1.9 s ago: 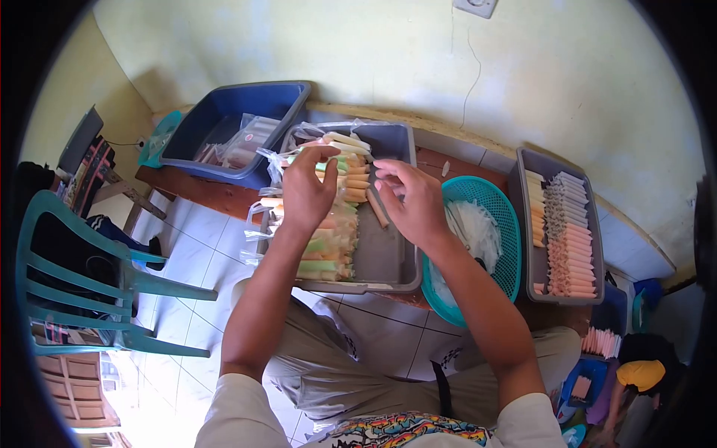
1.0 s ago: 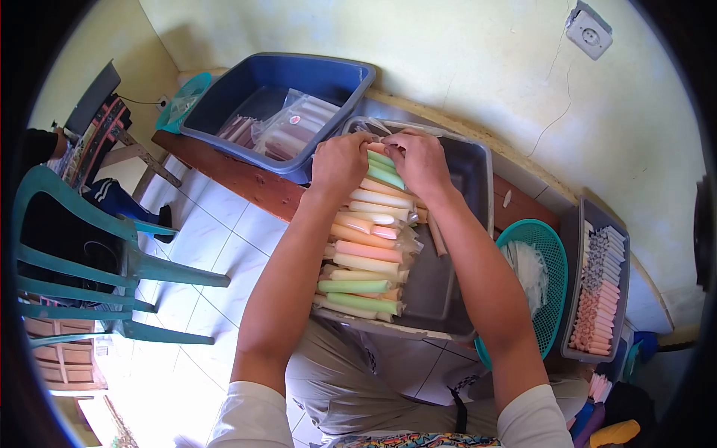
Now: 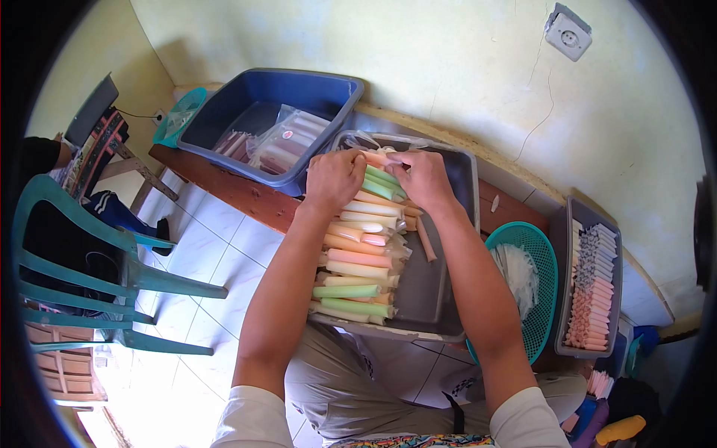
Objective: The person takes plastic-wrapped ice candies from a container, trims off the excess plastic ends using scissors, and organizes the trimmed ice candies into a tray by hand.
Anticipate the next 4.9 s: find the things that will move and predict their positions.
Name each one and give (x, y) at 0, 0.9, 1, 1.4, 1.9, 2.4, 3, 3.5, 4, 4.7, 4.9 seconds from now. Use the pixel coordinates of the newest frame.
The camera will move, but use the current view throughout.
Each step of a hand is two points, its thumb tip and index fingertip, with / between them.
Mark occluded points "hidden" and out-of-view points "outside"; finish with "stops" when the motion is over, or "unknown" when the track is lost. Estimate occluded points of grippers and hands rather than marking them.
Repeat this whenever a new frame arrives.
pink ice candy: (375, 159) (428, 168) (444, 182) (491, 233) (524, 278) (520, 274) (511, 273) (502, 268) (505, 269) (504, 280) (504, 280)
left hand: (358, 155)/(359, 157) (422, 174)/(417, 158) (437, 184)/(430, 169) (493, 241)/(491, 224) (520, 292)/(532, 275) (513, 288)/(526, 270) (506, 287)/(524, 272) (493, 279)/(512, 264) (495, 282)/(514, 266) (498, 291)/(511, 279) (498, 290)/(510, 279)
right hand: (389, 165)/(390, 153) (430, 206)/(441, 162) (441, 221)/(462, 168) (497, 274)/(518, 231) (543, 279)/(546, 267) (548, 276)/(544, 268) (553, 269)/(545, 264) (577, 262)/(569, 255) (547, 283)/(547, 270) (533, 290)/(532, 280) (543, 288)/(540, 281)

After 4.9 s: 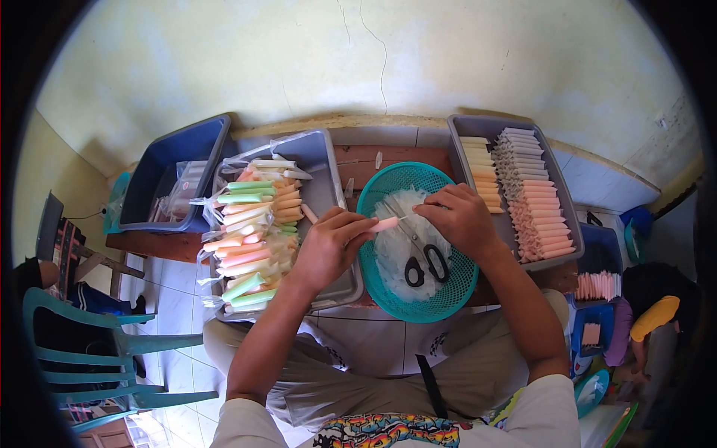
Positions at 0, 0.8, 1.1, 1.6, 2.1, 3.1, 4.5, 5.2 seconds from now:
pink ice candy: (382, 225) (384, 227) (381, 225) (375, 217) (371, 211) (364, 207) (371, 213) (373, 216)
black-handled scissors: (419, 251) (419, 251) (419, 251) (419, 251) (416, 245) (425, 239) (415, 236) (414, 236)
left hand: (370, 238)/(375, 222) (366, 242)/(379, 224) (368, 238)/(375, 222) (362, 232)/(366, 216) (356, 227)/(361, 209) (350, 222)/(352, 207) (357, 226)/(362, 211) (359, 229)/(364, 212)
right hand: (429, 216)/(420, 210) (435, 212)/(425, 203) (433, 212)/(423, 204) (429, 220)/(423, 205) (415, 275)/(423, 236) (426, 269)/(428, 228) (409, 279)/(411, 220) (405, 278)/(409, 221)

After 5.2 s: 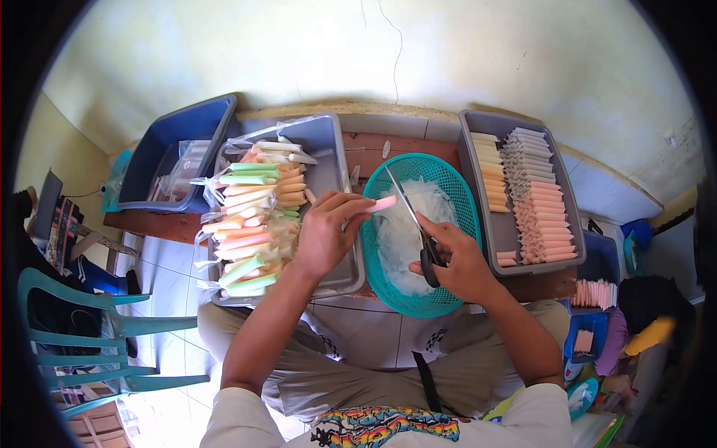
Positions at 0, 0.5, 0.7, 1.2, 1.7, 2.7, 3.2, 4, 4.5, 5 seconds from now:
pink ice candy: (380, 205) (381, 206) (381, 206) (380, 205) (378, 202) (371, 189) (479, 183) (510, 218) (500, 240) (503, 248)
left hand: (364, 217)/(371, 201) (368, 218)/(372, 204) (367, 218)/(373, 204) (364, 218)/(370, 203) (364, 214)/(368, 201) (362, 207)/(359, 189) (480, 196)/(470, 146) (505, 215)/(505, 213) (494, 240)/(479, 242) (501, 253)/(485, 253)
right hand: (408, 271)/(416, 214) (405, 270)/(414, 214) (404, 270)/(413, 214) (408, 267)/(418, 214) (412, 262)/(417, 221) (413, 264)/(418, 226) (489, 220)/(492, 191) (522, 222)/(517, 216) (509, 232)/(506, 232) (508, 239)/(505, 239)

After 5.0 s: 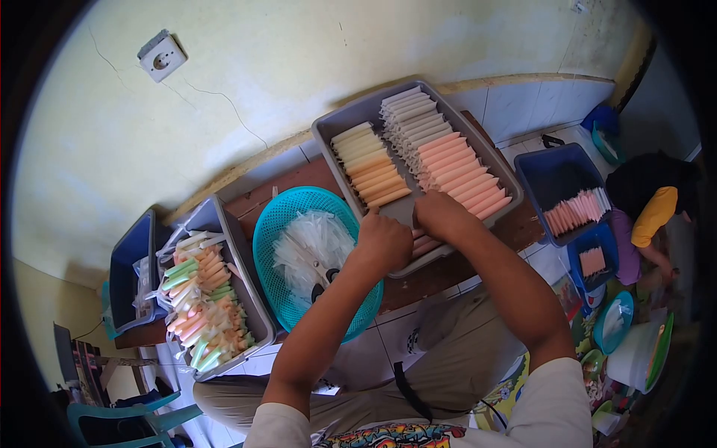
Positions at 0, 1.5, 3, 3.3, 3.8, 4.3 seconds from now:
left hand: (412, 242)/(397, 249) (341, 247)/(336, 219) (184, 318)/(179, 306) (172, 327)/(169, 316) (183, 324)/(181, 318) (186, 323)/(182, 317)
right hand: (423, 220)/(422, 220) (364, 232)/(349, 196) (197, 317)/(181, 292) (189, 319)/(173, 300) (193, 316)/(191, 308) (192, 315)/(191, 309)

